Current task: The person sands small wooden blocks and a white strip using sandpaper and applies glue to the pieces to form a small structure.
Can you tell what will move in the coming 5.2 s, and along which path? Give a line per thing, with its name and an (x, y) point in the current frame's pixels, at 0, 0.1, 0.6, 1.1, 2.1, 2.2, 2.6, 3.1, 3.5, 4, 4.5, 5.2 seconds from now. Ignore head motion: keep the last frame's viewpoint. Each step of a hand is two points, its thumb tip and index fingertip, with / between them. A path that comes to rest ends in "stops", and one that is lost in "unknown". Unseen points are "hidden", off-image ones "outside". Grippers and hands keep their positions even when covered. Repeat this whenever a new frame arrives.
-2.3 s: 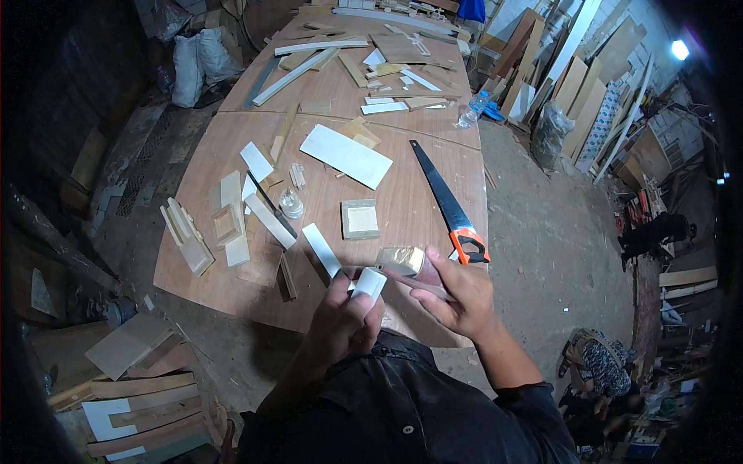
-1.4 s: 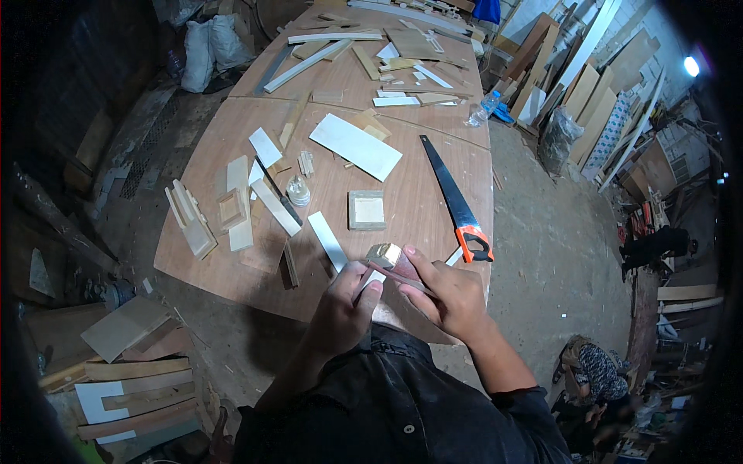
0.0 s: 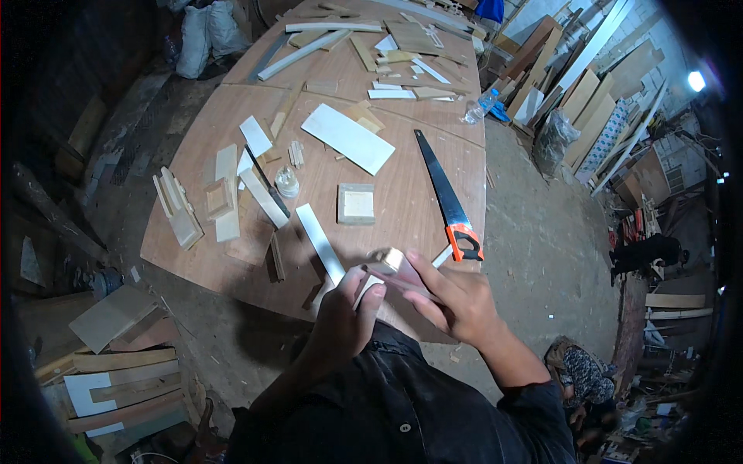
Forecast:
wooden sanding block with reddish sandpaper: (398, 273) (385, 261) (428, 251) (376, 258) (431, 255) (413, 257) (384, 266) (393, 267) (410, 234) (397, 266) (385, 278) (448, 269)
small white-faced wooden block: (368, 289) (370, 287) (367, 274) (368, 287) (361, 269) (364, 267) (358, 275) (357, 266) (399, 294) (376, 288) (373, 301) (322, 276)
left hand: (377, 286)/(372, 278) (380, 288)/(375, 278) (371, 285)/(363, 267) (376, 283)/(371, 272) (363, 276)/(361, 262) (362, 276)/(362, 264) (363, 284)/(359, 268) (366, 282)/(365, 270) (388, 294)/(385, 278) (379, 289)/(377, 276) (373, 299)/(374, 288) (333, 293)/(335, 281)
right hand: (407, 294)/(405, 250) (403, 289)/(400, 244) (430, 276)/(445, 227) (398, 287)/(393, 242) (429, 278)/(447, 227) (418, 283)/(432, 231) (400, 287)/(394, 245) (406, 286)/(399, 245) (422, 264)/(425, 219) (412, 291)/(413, 245) (403, 306)/(400, 261) (439, 297)/(454, 250)

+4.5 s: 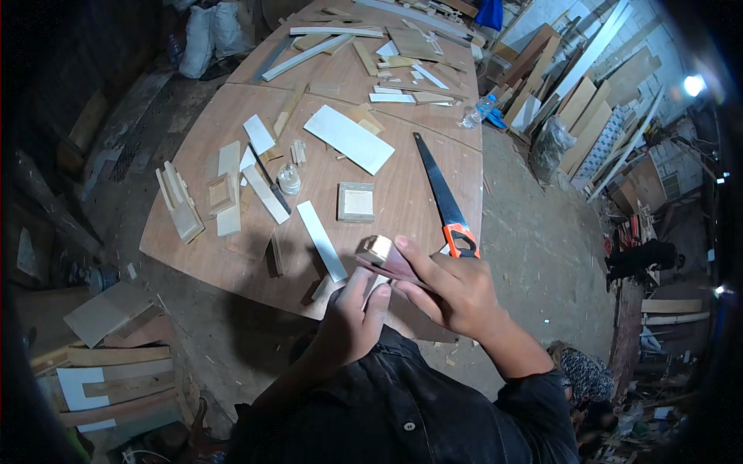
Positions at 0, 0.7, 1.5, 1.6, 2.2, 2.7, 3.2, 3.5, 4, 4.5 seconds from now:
wooden sanding block with reddish sandpaper: (390, 261) (449, 254) (386, 281) (378, 280) (409, 296) (452, 303) (462, 294) (464, 271) (507, 271) (488, 278)
small white-faced wooden block: (376, 288) (326, 265) (347, 297) (349, 300) (375, 317) (407, 317) (416, 314) (447, 304) (442, 290) (455, 292)
left hand: (377, 285)/(377, 276) (336, 281)/(338, 270) (343, 301)/(351, 299) (344, 303)/(349, 299) (379, 317)/(372, 313) (413, 319)/(404, 314) (426, 316)/(419, 304) (454, 306)/(446, 293) (453, 302)/(442, 293) (460, 307)/(454, 292)
right hand: (406, 290)/(405, 244) (441, 282)/(455, 235) (388, 306)/(396, 244) (383, 306)/(387, 245) (413, 321)/(411, 267) (451, 322)/(449, 276) (466, 318)/(457, 291) (473, 304)/(467, 271) (507, 289)/(513, 246) (487, 298)/(493, 251)

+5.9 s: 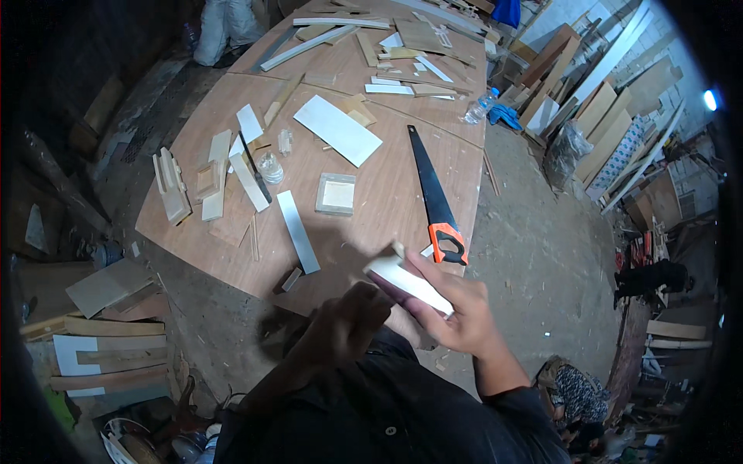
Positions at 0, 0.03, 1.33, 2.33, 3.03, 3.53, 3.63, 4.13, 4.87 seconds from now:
wooden sanding block with reddish sandpaper: (407, 283) (412, 285) (413, 257) (412, 260) (408, 251) (406, 262) (402, 254) (402, 262) (464, 244)
small white-faced wooden block: (377, 299) (376, 297) (389, 282) (378, 275) (388, 279) (373, 273) (388, 285) (363, 270) (331, 287)
left hand: (382, 302)/(378, 293) (383, 302)/(380, 292) (392, 283)/(392, 282) (382, 281)/(383, 283) (388, 281)/(383, 283) (381, 281)/(374, 284) (383, 286)/(377, 291) (371, 279)/(373, 285) (323, 287)/(331, 300)
right hand: (409, 300)/(409, 247) (412, 303)/(413, 250) (416, 280)/(415, 231) (414, 276)/(413, 229) (414, 274)/(413, 225) (408, 281)/(408, 230) (406, 278)/(406, 227) (404, 282)/(405, 232) (460, 262)/(470, 219)

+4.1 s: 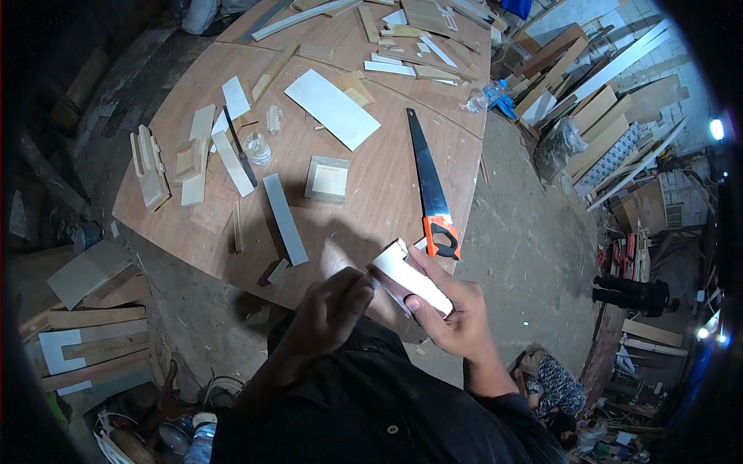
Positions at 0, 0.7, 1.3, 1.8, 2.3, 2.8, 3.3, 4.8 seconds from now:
wooden sanding block with reddish sandpaper: (410, 280) (476, 262) (478, 288) (463, 336) (400, 355) (384, 320) (345, 271) (402, 223)
small white-faced wooden block: (363, 283) (332, 308) (377, 298) (375, 343) (356, 350) (345, 321) (315, 282) (318, 233)
left hand: (374, 295)/(373, 297) (324, 313)/(330, 320) (389, 324)/(367, 297) (379, 358)/(366, 334) (355, 357)/(357, 343) (343, 326)/(340, 310) (311, 283)/(316, 275) (310, 234)/(315, 252)
right hand: (411, 300)/(414, 247) (471, 281)/(485, 234) (479, 305)/(494, 255) (459, 350)/(489, 300) (397, 373)/(422, 318) (377, 340)/(397, 291) (342, 304)/(368, 250) (386, 243)/(419, 197)

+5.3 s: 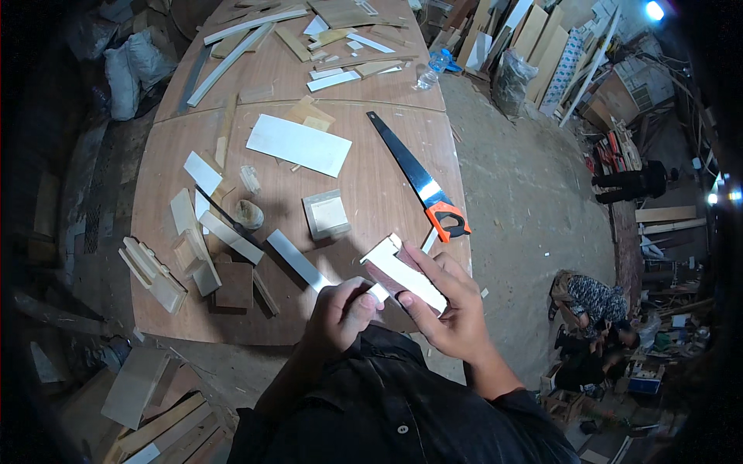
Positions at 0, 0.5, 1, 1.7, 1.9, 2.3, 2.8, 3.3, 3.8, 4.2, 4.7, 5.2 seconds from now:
wooden sanding block with reddish sandpaper: (403, 276) (404, 258) (415, 254) (392, 245) (393, 247) (394, 247) (394, 246) (394, 247) (383, 245) (375, 243) (373, 235) (391, 244)
small white-faced wooden block: (375, 293) (374, 297) (327, 250) (326, 216) (326, 214) stops
left hand: (366, 295)/(371, 303) (357, 291)/(370, 305) (319, 240)/(333, 240) (336, 210)/(328, 218) stops
right hand: (403, 296)/(408, 245) (414, 280)/(422, 231) (414, 262)/(418, 240) (393, 249)/(396, 236) (394, 250)/(397, 238) (394, 251)/(397, 238) (394, 250)/(398, 237) (394, 251)/(398, 237) (384, 250)/(388, 234) (376, 253)/(381, 229) (364, 246)/(365, 224) (349, 238)/(346, 226)

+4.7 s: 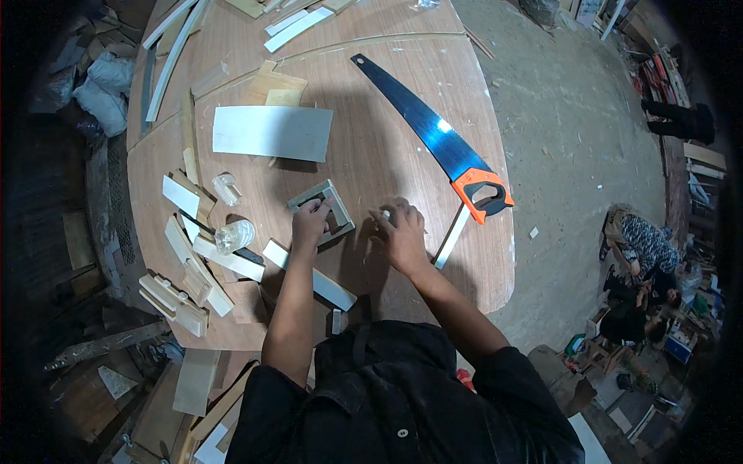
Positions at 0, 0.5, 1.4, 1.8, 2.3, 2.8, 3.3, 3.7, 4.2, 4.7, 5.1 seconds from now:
wooden sanding block with reddish sandpaper: (388, 223) (410, 232) stops
left hand: (332, 197)/(330, 208) (331, 199)/(330, 210) (331, 198)/(332, 213) (331, 199)/(331, 209) (331, 198)/(331, 208) (332, 198)/(333, 210) (333, 200)/(333, 211) (333, 201)/(331, 216) (332, 202)/(329, 213) (320, 213)/(317, 213) (318, 210)/(320, 209)
right hand: (377, 240)/(374, 214) (358, 229)/(353, 216) (358, 226)/(353, 214) (355, 225)/(352, 211) (347, 228)/(349, 208) (353, 224)/(350, 207) (348, 225)/(349, 208) (347, 225)/(348, 209) (346, 223)/(349, 206) (349, 208)/(351, 190) (349, 204)/(350, 187)

